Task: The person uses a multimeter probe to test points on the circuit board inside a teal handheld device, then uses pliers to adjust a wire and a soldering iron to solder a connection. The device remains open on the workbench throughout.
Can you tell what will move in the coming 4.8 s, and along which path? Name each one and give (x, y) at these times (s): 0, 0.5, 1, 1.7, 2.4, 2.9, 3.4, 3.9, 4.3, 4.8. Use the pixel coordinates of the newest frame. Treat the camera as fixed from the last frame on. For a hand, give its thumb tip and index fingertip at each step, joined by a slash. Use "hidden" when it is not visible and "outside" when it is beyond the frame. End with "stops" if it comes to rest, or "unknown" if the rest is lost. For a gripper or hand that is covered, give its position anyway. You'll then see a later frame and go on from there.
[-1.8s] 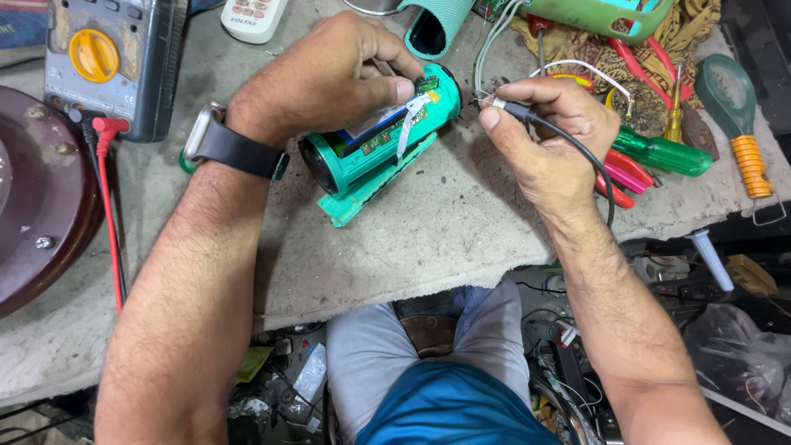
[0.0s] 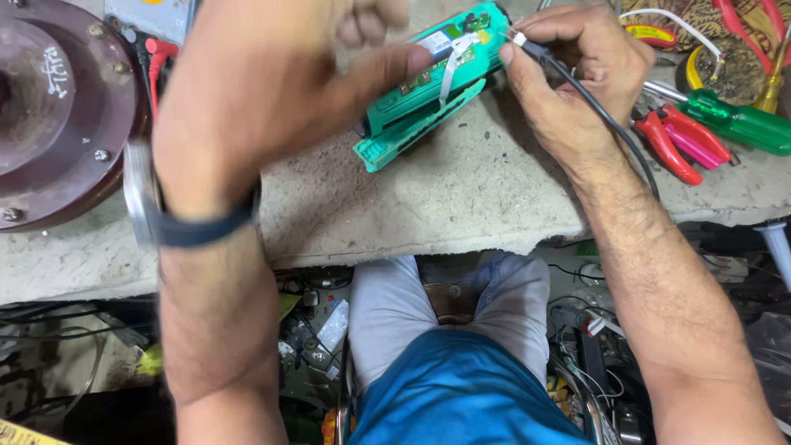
teal handheld device with open cover: (430, 77) (431, 71) (413, 58) (420, 67) (431, 71) (444, 74) (444, 75) (445, 80) (443, 71) (440, 63)
black cable with metal probe tip: (534, 49) (541, 43) (533, 3) (542, 46) (531, 76) (550, 234) (787, 393) (665, 134) (534, 101) (526, 96)
left hand: (399, 72)/(368, 38) (374, 135)/(380, 89) (338, 39)/(354, 12) (377, 76)/(355, 33) (425, 84)/outside (428, 99)/(377, 7) (428, 100)/(376, 4) (430, 105)/(377, 9) (429, 110)/(378, 5) (432, 105)/outside
right hand: (514, 46)/(536, 41) (519, 40)/(540, 28) outside (505, 49)/(529, 30) (507, 78)/(531, 57) (573, 228)/(534, 233) outside/(753, 337) (672, 149)/(684, 128) (519, 101)/(537, 86) (516, 97)/(539, 81)

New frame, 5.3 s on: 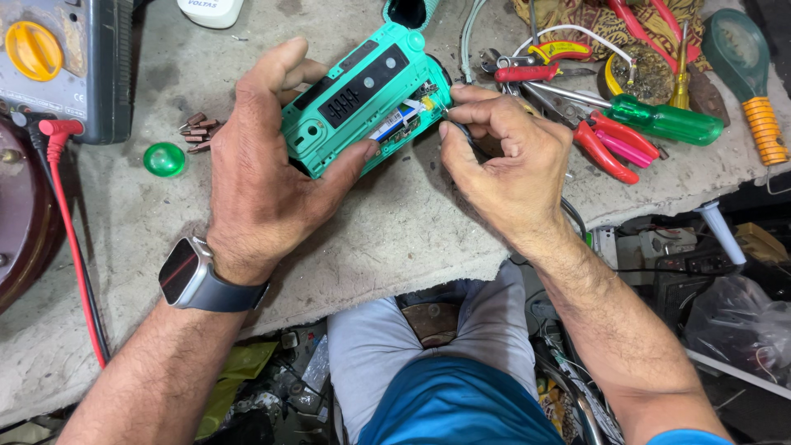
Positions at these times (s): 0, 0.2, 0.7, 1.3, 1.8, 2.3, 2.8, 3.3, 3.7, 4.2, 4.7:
right hand: (448, 129)/(457, 116) (451, 128)/(458, 111) (457, 117)/(460, 101) (455, 119)/(461, 102) (467, 127)/(473, 108) (459, 124)/(473, 115) (453, 123)/(468, 113) stops

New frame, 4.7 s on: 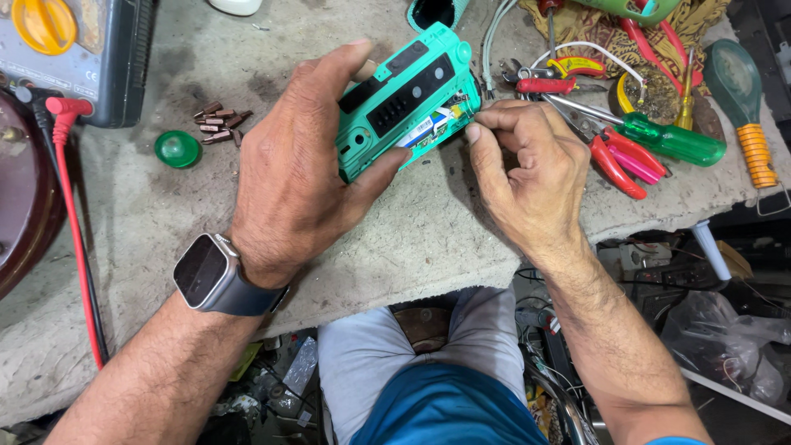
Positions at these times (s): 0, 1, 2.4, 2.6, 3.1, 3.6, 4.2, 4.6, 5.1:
black cable with metal probe tip: (476, 120) (476, 120) (474, 123) (474, 123) (475, 122) (476, 123) (474, 123) (474, 122) (543, 173)
right hand: (475, 129)/(489, 123) (476, 130)/(488, 120) (473, 131)/(486, 125) (474, 131)/(486, 123) (474, 131)/(485, 123) (476, 135)/(488, 128) (474, 131)/(483, 126) (474, 132)/(484, 126) (521, 176)/(549, 154)

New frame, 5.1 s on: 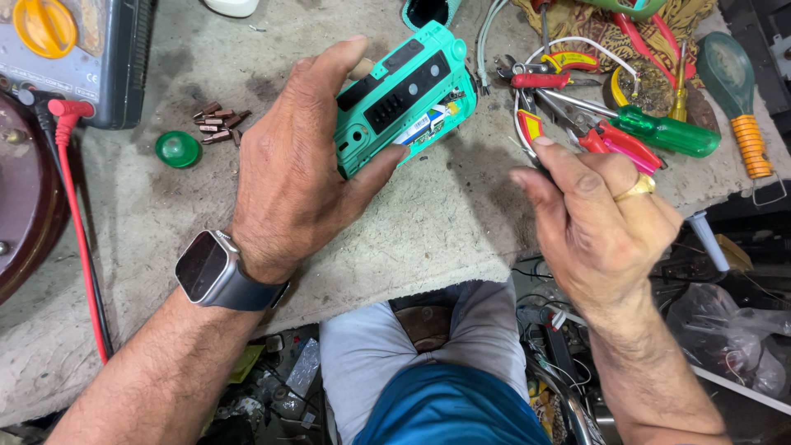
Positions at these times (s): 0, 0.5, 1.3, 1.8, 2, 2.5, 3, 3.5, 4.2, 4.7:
black cable with metal probe tip: (539, 166) (514, 147) (481, 123) (481, 120) stops
right hand: (517, 170)/(543, 146) (685, 150)/(741, 111) (489, 128)/(491, 125) (490, 128)/(493, 122) (491, 125)/(494, 120) (492, 124)/(492, 109) (495, 120)/(493, 104) (497, 120)/(498, 107) (494, 124)/(493, 110) (494, 121)/(491, 106)

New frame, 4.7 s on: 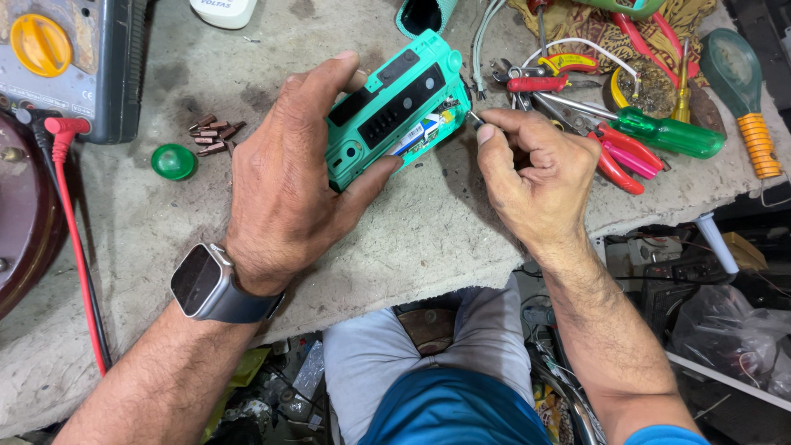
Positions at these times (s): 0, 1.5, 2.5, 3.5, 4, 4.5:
teal handheld device with open cover: (395, 109) (397, 110) (397, 112) (395, 110) (374, 109) (375, 111)
black cable with metal probe tip: (478, 122) (481, 122) (481, 121) (555, 143) (524, 150) (512, 155)
left hand: (391, 166)/(341, 66) (391, 167)/(345, 70) (393, 168)/(344, 69) (390, 162)/(336, 62) (363, 130)/(268, 19) (365, 132)/(274, 26)
right hand: (488, 127)/(485, 112) (486, 126)/(484, 110) (485, 126)/(487, 110) (557, 151)/(565, 146) (523, 164)/(530, 139) (511, 170)/(518, 146)

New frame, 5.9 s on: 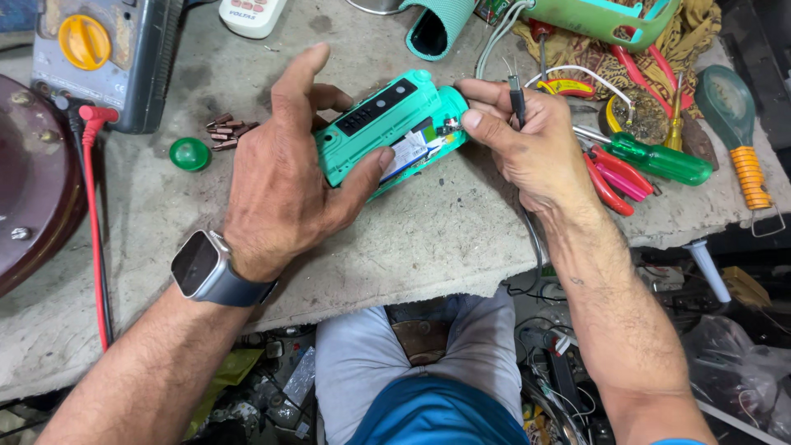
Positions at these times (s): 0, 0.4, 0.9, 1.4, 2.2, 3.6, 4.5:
teal handheld device with open cover: (391, 133) (398, 141) (391, 140) (389, 142) (387, 142) (383, 133) (376, 109)
black cable with metal probe tip: (517, 99) (521, 108) (521, 111) (518, 106) (514, 103) (485, 72) (472, 37)
left hand: (383, 158)/(306, 53) (391, 183)/(341, 69) (380, 178)/(322, 58) (379, 168)/(311, 46) (378, 163)/(306, 45) (361, 136)/(298, 62) (345, 92)/(290, 39)
right hand: (466, 115)/(460, 86) (469, 133)/(467, 95) (470, 139)/(469, 98) (468, 125)/(465, 94) (466, 120)/(465, 93) (454, 109)/(469, 46) (438, 70)/(447, 17)

